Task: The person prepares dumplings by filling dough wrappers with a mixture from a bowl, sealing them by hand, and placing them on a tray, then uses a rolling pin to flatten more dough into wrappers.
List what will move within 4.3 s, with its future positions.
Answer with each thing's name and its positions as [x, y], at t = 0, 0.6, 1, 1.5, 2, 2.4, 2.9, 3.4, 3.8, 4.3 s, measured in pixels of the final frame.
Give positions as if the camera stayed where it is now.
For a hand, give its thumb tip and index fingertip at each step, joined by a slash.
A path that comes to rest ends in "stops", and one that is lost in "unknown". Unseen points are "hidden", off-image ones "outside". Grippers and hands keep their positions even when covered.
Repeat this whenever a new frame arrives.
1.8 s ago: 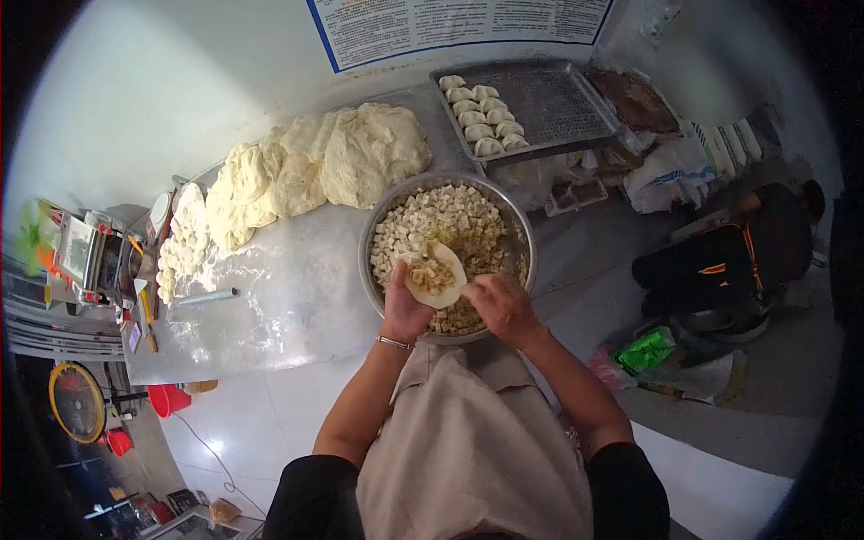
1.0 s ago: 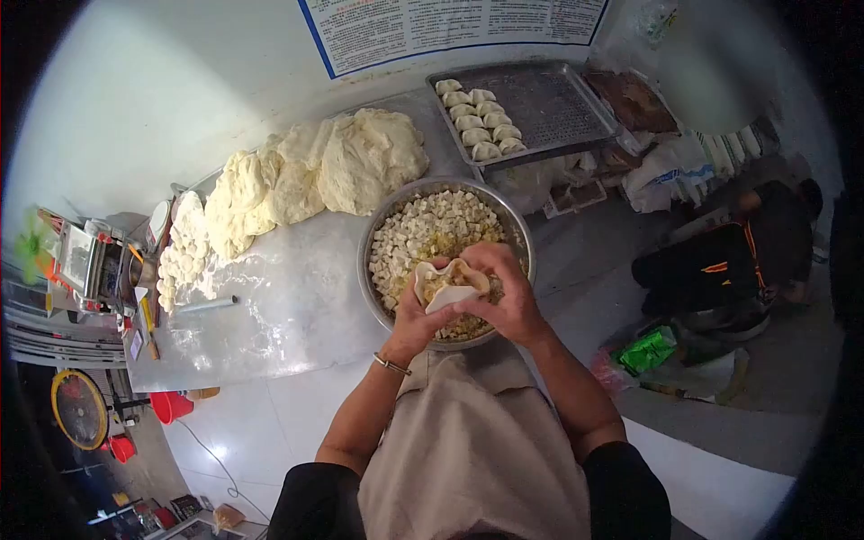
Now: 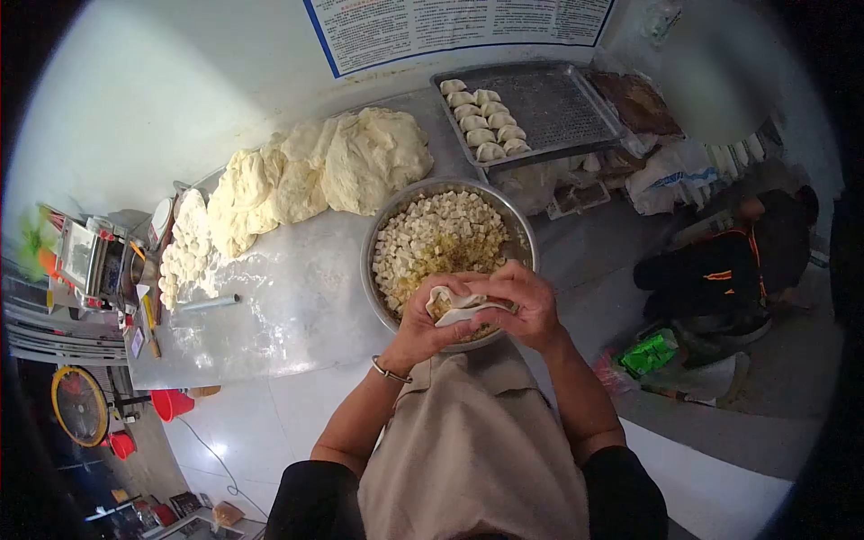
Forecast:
filled dumpling: [463, 308] [468, 318] [473, 317] [479, 308] [475, 298] [492, 222] [487, 81] [473, 85] stops
left hand: [476, 324]/[465, 293] [481, 349]/[482, 268] [475, 312]/[476, 286] [461, 289]/[479, 279] [462, 277]/[472, 273] [461, 227]/[455, 208] [354, 314]/[349, 313] [366, 325]/[370, 324] [364, 335]/[367, 334] [300, 390]/[303, 385]
right hand: [478, 314]/[477, 290] [485, 309]/[476, 294] [484, 313]/[483, 284] [486, 300]/[471, 285] [474, 283]/[474, 275] [493, 222]/[481, 214] [484, 83]/[483, 72] [479, 81]/[473, 72] [481, 103]/[474, 98] [405, 189]/[396, 184]

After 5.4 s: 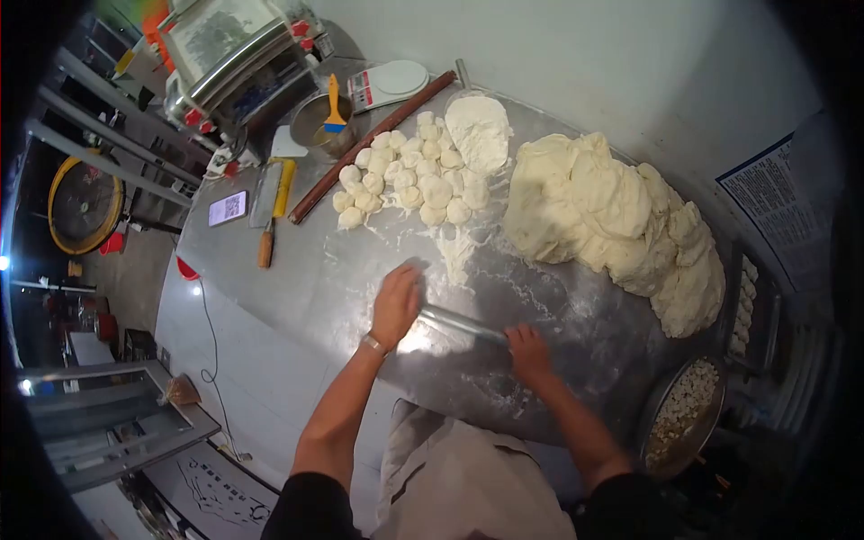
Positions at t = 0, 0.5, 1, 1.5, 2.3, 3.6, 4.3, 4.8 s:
gray metal rolling pin: [466, 325] [503, 365] [496, 355] [520, 329] [512, 330] [487, 329] [482, 337] [491, 308]
small dough piece / wrapper: hidden hidden [487, 307] [459, 332] [455, 334] [448, 318] [436, 323] [441, 310]
left hand: [418, 288]/[418, 271] [431, 242]/[441, 224] [489, 302]/[497, 288] [475, 320]/[477, 307] [471, 321]/[457, 316] [457, 315]/[453, 312] [447, 306]/[443, 302] [441, 300]/[441, 296]
right hand: [514, 349]/[508, 334] [499, 374]/[494, 358] [477, 364]/[491, 338] [491, 300]/[514, 278] [487, 293]/[510, 273] [470, 297]/[494, 276] [463, 319]/[487, 296] [463, 272]/[490, 251]

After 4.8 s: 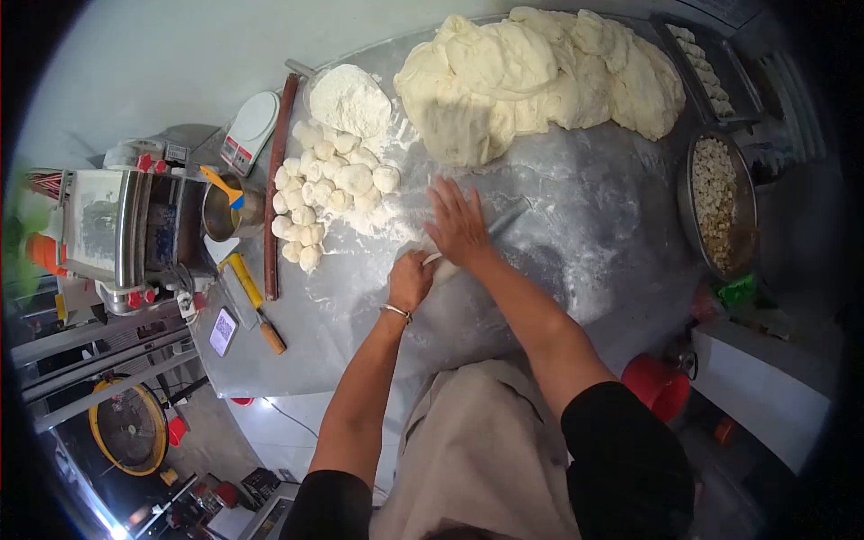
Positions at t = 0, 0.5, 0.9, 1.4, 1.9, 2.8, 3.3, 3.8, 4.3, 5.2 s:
gray metal rolling pin: [475, 236] [511, 295] [514, 279] [496, 261] [503, 273] [495, 277] [499, 283] [500, 271] [493, 264] [500, 288]
small dough piece / wrapper: [441, 267] [615, 185] stops
small dough piece / wrapper: [386, 178] [386, 178] [420, 207] [455, 269] [459, 290] [452, 288] [446, 284] [466, 270] [458, 278] [446, 284]
left hand: [431, 263]/[429, 259] [488, 180]/[490, 173] [432, 214]/[413, 198] [455, 270]/[451, 262] [447, 279]/[441, 269] [434, 273]/[431, 268] [422, 266]/[420, 263] [466, 272]/[456, 262] [448, 277]/[444, 273] [441, 262]/[443, 261]
right hand: [428, 226]/[435, 191] [511, 315]/[502, 297] [505, 298]/[497, 275] [466, 259]/[463, 227] [480, 279]/[479, 248] [474, 282]/[473, 249] [487, 298]/[484, 265] [484, 277]/[480, 241] [470, 266]/[469, 231] [492, 314]/[493, 281]

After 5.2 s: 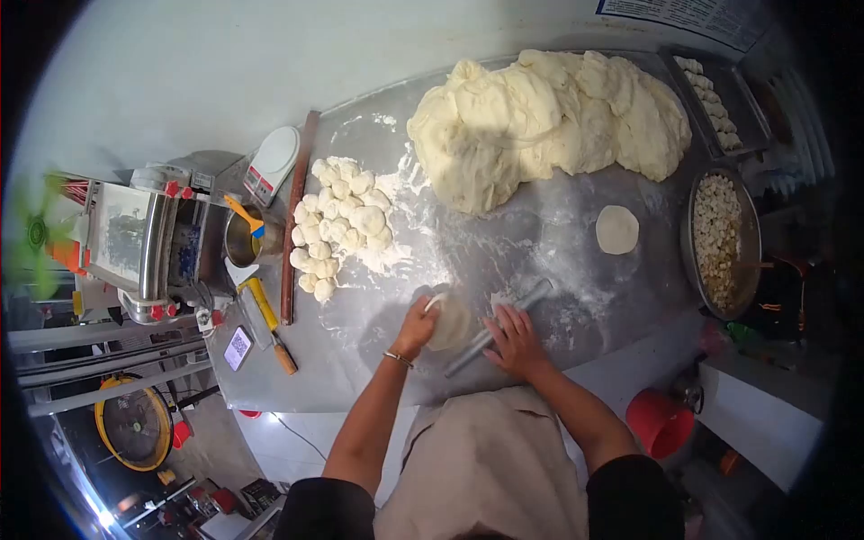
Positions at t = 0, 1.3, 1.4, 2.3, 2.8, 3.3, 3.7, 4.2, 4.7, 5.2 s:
gray metal rolling pin: [498, 328] [500, 323] [488, 294] [486, 314] [479, 293] [463, 303] [484, 328] [482, 324] [499, 325] [495, 292]
small dough piece / wrapper: [448, 321] [609, 226] [609, 226] [609, 226] [609, 226] [609, 226] [609, 226] [609, 226] [609, 226] hidden
small dough piece / wrapper: hidden [459, 323] [459, 316] [459, 315] [450, 311] [439, 309] [449, 327] [439, 324] [622, 233] [622, 233]
small dough piece / wrapper: hidden [379, 236] [379, 236] [379, 236] [379, 236] [379, 236] [379, 236] [379, 236] [380, 232] [462, 302]
left hand: [444, 301]/[447, 300] [447, 320]/[446, 314] [456, 317]/[453, 309] [445, 317]/[443, 317] [443, 311]/[440, 310] [436, 305]/[431, 304] [426, 326]/[429, 326] [421, 314]/[422, 305] [381, 241]/[371, 228] [469, 303]/[459, 296]
right hand: [489, 352]/[491, 321] [487, 333]/[484, 304] [462, 295]/[461, 265] [469, 310]/[465, 281] [455, 287]/[449, 263] [439, 278]/[436, 251] [477, 339]/[474, 308] [472, 343]/[473, 314] [499, 337]/[491, 327] [466, 293]/[466, 262]

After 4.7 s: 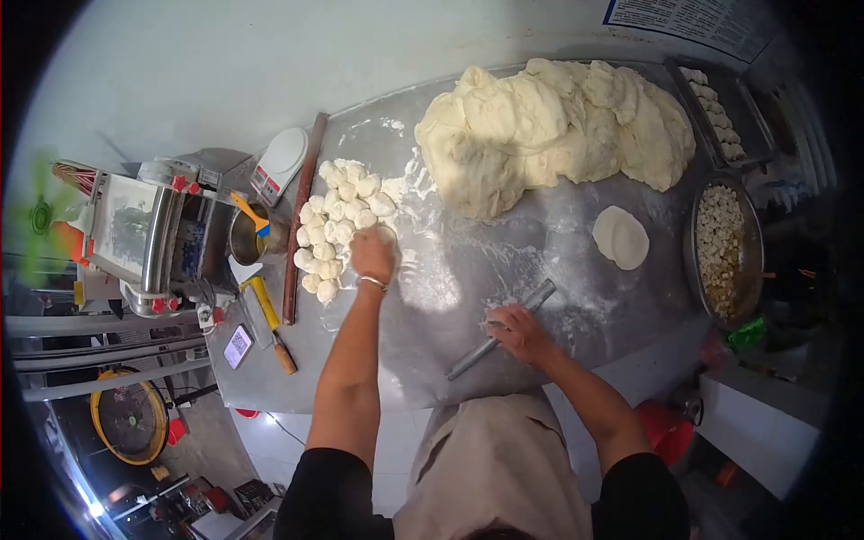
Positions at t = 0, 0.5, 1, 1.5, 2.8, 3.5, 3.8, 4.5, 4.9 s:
gray metal rolling pin: [501, 331] [498, 297] [483, 295] [480, 285] [476, 314] [458, 282] [486, 333] [498, 331] [505, 325]
small dough piece / wrapper: [385, 235] [465, 307] [455, 313] [457, 314] [448, 325] [435, 309] [436, 328] [607, 250] [607, 250]
small dough ball: hidden hidden hidden hidden hidden hidden hidden [364, 252] [384, 256]
left hand: [386, 243]/[377, 231] [471, 308]/[462, 301] [455, 308]/[454, 301] [452, 304]/[448, 303] [442, 322]/[442, 313] [430, 299]/[424, 301] [419, 317]/[424, 314] [369, 245]/[360, 243] [374, 227]/[368, 217]
right hand: [501, 343]/[493, 332] [469, 298]/[470, 267] [449, 278]/[451, 248] [441, 270]/[442, 242] [457, 306]/[455, 278] [414, 264]/[419, 236] [478, 351]/[479, 319] [500, 345]/[490, 334] [507, 340]/[498, 328]

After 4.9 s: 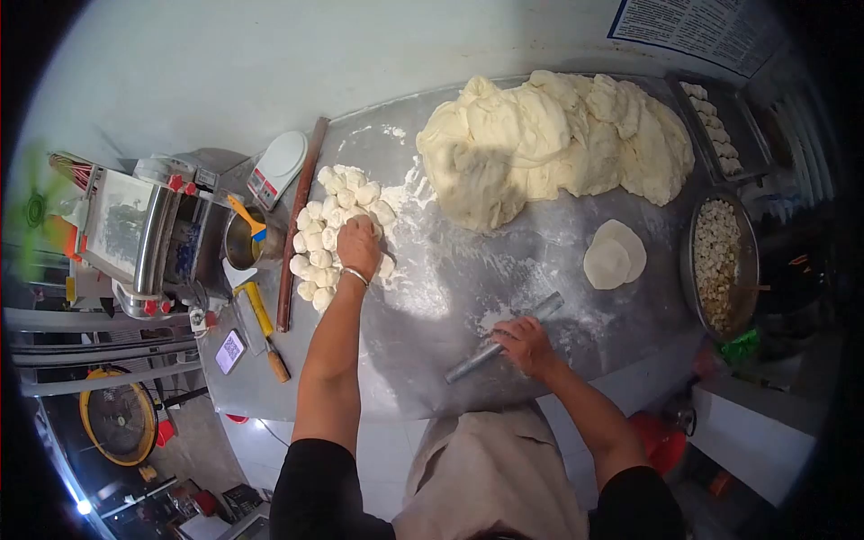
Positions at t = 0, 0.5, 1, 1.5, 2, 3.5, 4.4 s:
gray metal rolling pin: [504, 337] [506, 308] [493, 307] [484, 313] [486, 307] [466, 301] [500, 345]
small dough piece / wrapper: [362, 220] [468, 315] [463, 329] [463, 340] [459, 333] [445, 325] [604, 252]
left hand: [372, 235]/[367, 225] [473, 320]/[470, 310] [457, 322]/[454, 313] [454, 325]/[447, 322] [450, 325]/[443, 324] [431, 323]/[429, 323] [403, 222]/[393, 216]
right hand: [505, 353]/[497, 340] [473, 298]/[479, 269] [461, 287]/[465, 258] [452, 281]/[456, 254] [449, 289]/[454, 262] [428, 277]/[438, 249] [499, 362]/[490, 345]

